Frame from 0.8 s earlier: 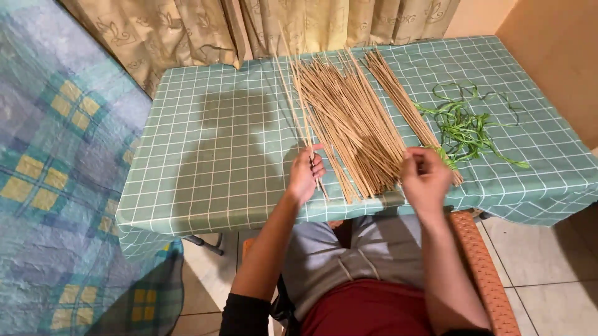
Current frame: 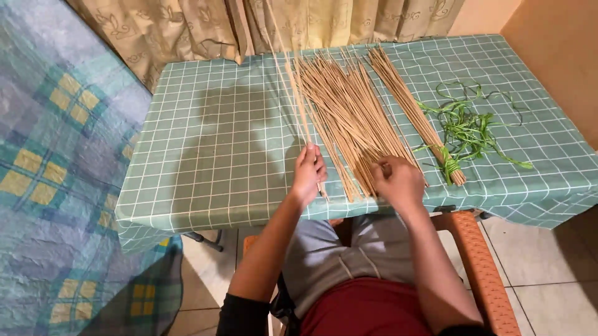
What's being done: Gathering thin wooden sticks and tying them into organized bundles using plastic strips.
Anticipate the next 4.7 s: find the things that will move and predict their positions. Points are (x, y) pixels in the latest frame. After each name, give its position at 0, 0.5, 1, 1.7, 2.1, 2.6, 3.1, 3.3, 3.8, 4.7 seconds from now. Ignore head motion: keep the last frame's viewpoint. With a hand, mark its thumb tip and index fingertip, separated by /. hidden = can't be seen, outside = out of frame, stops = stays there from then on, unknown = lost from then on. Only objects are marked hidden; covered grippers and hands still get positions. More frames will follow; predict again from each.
small bunch of thin wooden sticks: (302, 114) (302, 115) (301, 116) (307, 118) (293, 114) (289, 114) (299, 112) (307, 113) (278, 115) (296, 115)
left hand: (309, 144)/(317, 153) (307, 143)/(318, 153) (308, 142)/(319, 153) (313, 144)/(331, 149) (316, 145)/(326, 154) (307, 142)/(318, 150) (316, 141)/(325, 148) (326, 146)/(335, 154) (304, 140)/(312, 148) (314, 143)/(324, 152)
right hand: (374, 170)/(377, 167) (378, 172)/(384, 168) (385, 164)/(386, 166) (387, 157)/(386, 162) (338, 184)/(341, 186) (374, 177)/(376, 177) (376, 162)/(375, 155) (340, 177)/(338, 171) (343, 201)/(339, 194) (372, 177)/(378, 176)

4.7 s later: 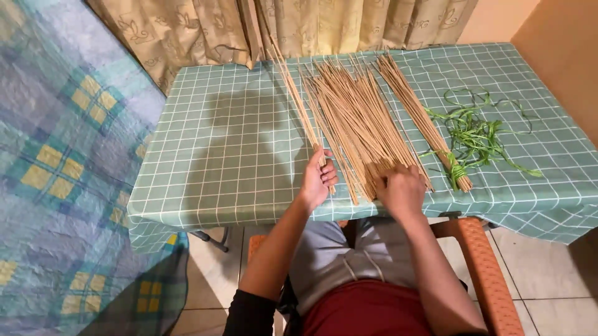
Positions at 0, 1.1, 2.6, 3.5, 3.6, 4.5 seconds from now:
small bunch of thin wooden sticks: (304, 119) (314, 121) (316, 119) (307, 117) (299, 119) (321, 121)
left hand: (320, 146)/(330, 155) (330, 150)/(333, 157) (324, 151)/(341, 158) (330, 153)/(340, 162) stops
right hand: (377, 180)/(383, 179) (385, 189)/(387, 184) (384, 172)/(388, 166) (336, 194)/(338, 188) (338, 202)/(336, 191) (383, 182)/(390, 180)

